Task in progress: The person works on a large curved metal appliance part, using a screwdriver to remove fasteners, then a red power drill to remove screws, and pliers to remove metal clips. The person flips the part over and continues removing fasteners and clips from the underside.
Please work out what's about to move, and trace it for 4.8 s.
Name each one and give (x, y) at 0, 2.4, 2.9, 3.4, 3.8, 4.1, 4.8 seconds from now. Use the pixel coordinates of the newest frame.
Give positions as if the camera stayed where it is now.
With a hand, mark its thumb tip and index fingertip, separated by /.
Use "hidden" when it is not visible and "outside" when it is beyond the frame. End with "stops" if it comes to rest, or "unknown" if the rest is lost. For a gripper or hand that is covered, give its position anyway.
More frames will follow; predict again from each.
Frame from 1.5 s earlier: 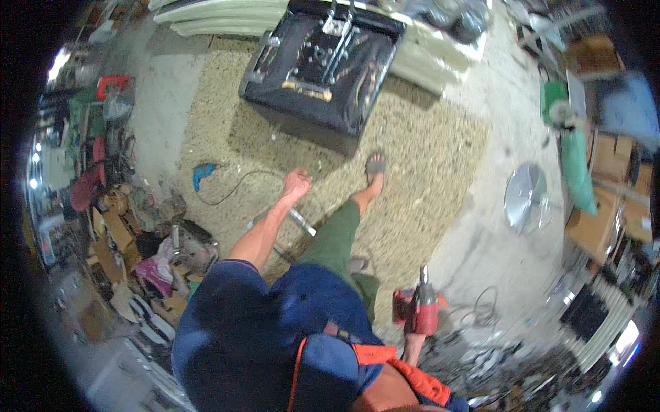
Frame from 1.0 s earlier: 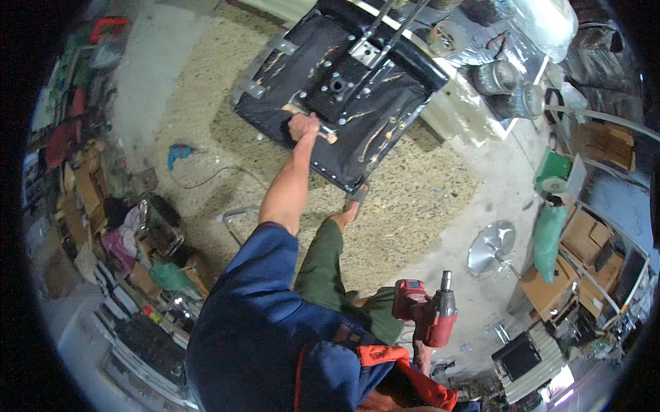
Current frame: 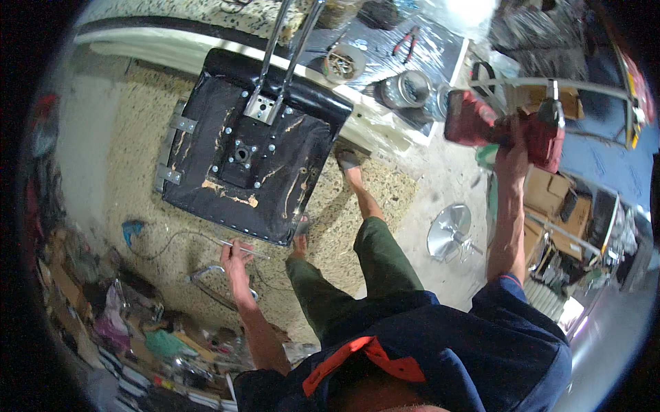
red cordless impact driver: (510, 129) (466, 64) stops
pliers with red and black handles: (407, 41) (407, 41) (408, 47) (410, 51) (343, 208) (329, 235) (307, 232)
left hand: (239, 240)/(240, 238) (358, 241)/(354, 246) (359, 232)/(358, 231) (320, 226)/(321, 227) (307, 230)/(292, 220) (312, 231)/(296, 220) (312, 223)/(309, 224)
right hand: (509, 124)/(509, 114) (424, 49)/(418, 52) (412, 29)/(411, 33) (433, 50)/(422, 48) (369, 198)/(361, 192) (363, 231)/(352, 228) (332, 227)/(319, 228)

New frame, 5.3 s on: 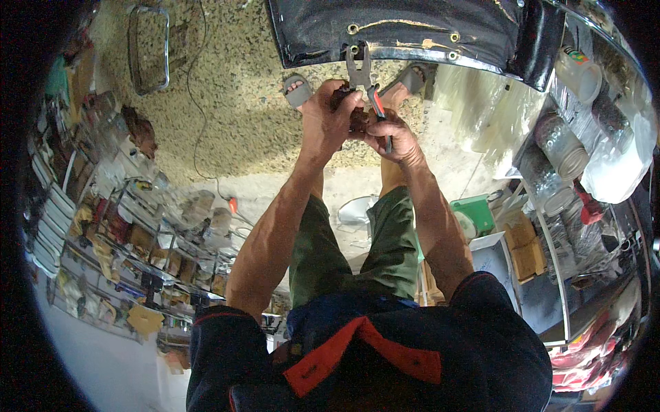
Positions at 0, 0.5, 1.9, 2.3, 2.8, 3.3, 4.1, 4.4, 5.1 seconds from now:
pliers with red and black handles: (364, 90) (354, 83) (355, 88) (349, 87) (350, 87) (343, 90) (360, 101) (415, 160) (427, 191)
left hand: (356, 93)/(347, 89) (353, 86)/(351, 91) (379, 84)/(368, 101) (376, 88)/(368, 96) (378, 89)/(364, 100) (371, 91)/(360, 98) (375, 104)/(362, 102) (422, 137)/(423, 123) (442, 160)/(438, 161)
right hand: (370, 127)/(357, 114) (360, 115)/(344, 96) (341, 133)/(336, 123) (344, 131)/(331, 125) (337, 127)/(333, 134) (321, 134)/(321, 137) (340, 140)/(331, 137) (393, 180)/(385, 181) (420, 227)/(411, 210)

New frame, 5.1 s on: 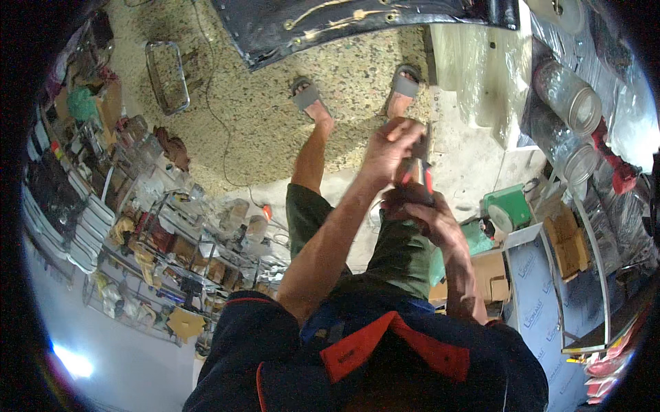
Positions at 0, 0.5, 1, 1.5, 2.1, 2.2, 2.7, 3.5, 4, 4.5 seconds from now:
pliers with red and black handles: (418, 168) (307, 97) (307, 88) (299, 88) (290, 105) (291, 91) (258, 1) (250, 22) stops
left hand: (419, 129)/(418, 131) (305, 72)/(305, 70) (308, 63)/(309, 63) (300, 54)/(306, 72) (305, 85)/(307, 80) (299, 79)/(300, 71) (255, 9)/outside (312, 161)/(309, 151) (307, 153)/(306, 147) (312, 58)/(324, 56)
right hand: (406, 205)/(398, 189) (304, 120)/(289, 121) (300, 103)/(285, 110) (285, 84)/(269, 100) (280, 145)/(302, 109) (292, 146)/(311, 112) (591, 56)/(591, 52) outside (565, 4)/(569, 7) (330, 71)/(331, 66)

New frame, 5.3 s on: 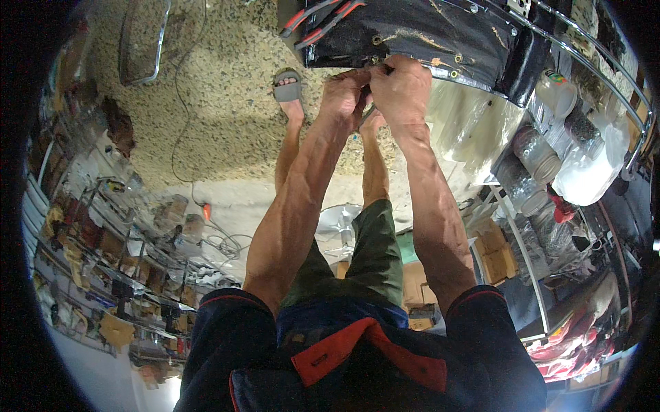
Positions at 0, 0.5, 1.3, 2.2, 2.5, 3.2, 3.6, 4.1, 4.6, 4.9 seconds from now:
pliers with red and black handles: (328, 12) (328, 12) (328, 12) (328, 12) (328, 12) (328, 12) (328, 12) (328, 12) (328, 12) outside
small metal bolt: (372, 66) (376, 63) (376, 66) (380, 62) (377, 60) (374, 61) (418, 51) (465, 44) (499, 43) (494, 36)
left hand: (370, 73)/(375, 67) (368, 71)/(376, 69) (358, 74)/(363, 70) (366, 68)/(363, 67) (369, 61)/(366, 54) (365, 64)/(363, 58) (360, 67)/(359, 63) (451, 190)/(458, 188) (379, 34)/(364, 27) (349, 0)/outside
right hand: (377, 68)/(383, 66) (382, 67)/(382, 67) (381, 69)/(385, 66) (386, 64)/(388, 58) (386, 66)/(384, 59) (391, 71)/(380, 61) (383, 72)/(373, 64) (394, 156)/(395, 152) (498, 52)/(500, 50) (490, 41)/(493, 39)

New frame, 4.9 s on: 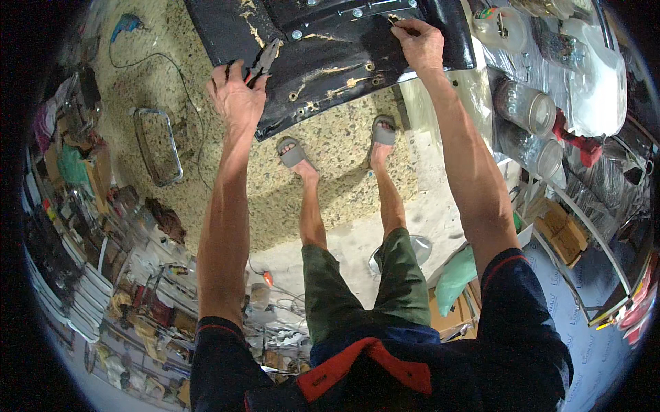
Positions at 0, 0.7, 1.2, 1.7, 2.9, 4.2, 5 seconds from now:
pliers with red and black handles: (257, 70) (248, 96) (322, 162) (313, 158) (296, 165) (315, 160) (289, 162)
left hand: (258, 80)/(240, 66) (259, 85)/(246, 81) (325, 152)/(320, 151) (316, 142)/(314, 143) (299, 142)/(310, 151) (314, 133)/(322, 144) (289, 144)/(294, 157)
right hand: (390, 28)/(394, 25) (416, 65)/(414, 54) (315, 185)/(315, 187) (314, 168)/(304, 175) (271, 163)/(274, 174) (306, 157)/(296, 169) (265, 166)/(270, 168)

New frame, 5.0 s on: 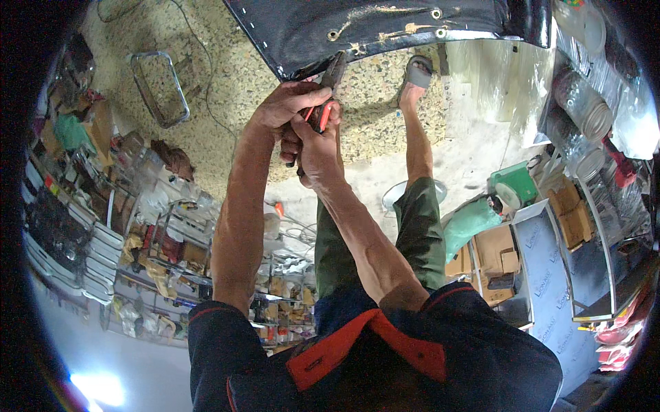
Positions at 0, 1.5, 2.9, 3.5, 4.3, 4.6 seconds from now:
pliers with red and black handles: (322, 105) (390, 77) (371, 88) (340, 116) (326, 106) (302, 98)
left hand: (327, 88)/(331, 101) (372, 69)/(397, 77) (363, 83)/(374, 83) (331, 96)/(335, 99) (325, 78)/(321, 89) (299, 80)/(297, 87)
right hand: (295, 113)/(300, 115) (414, 107)/(432, 105) (351, 112)/(369, 122) (347, 129)/(324, 120) (310, 96)/(309, 106) (278, 96)/(276, 106)

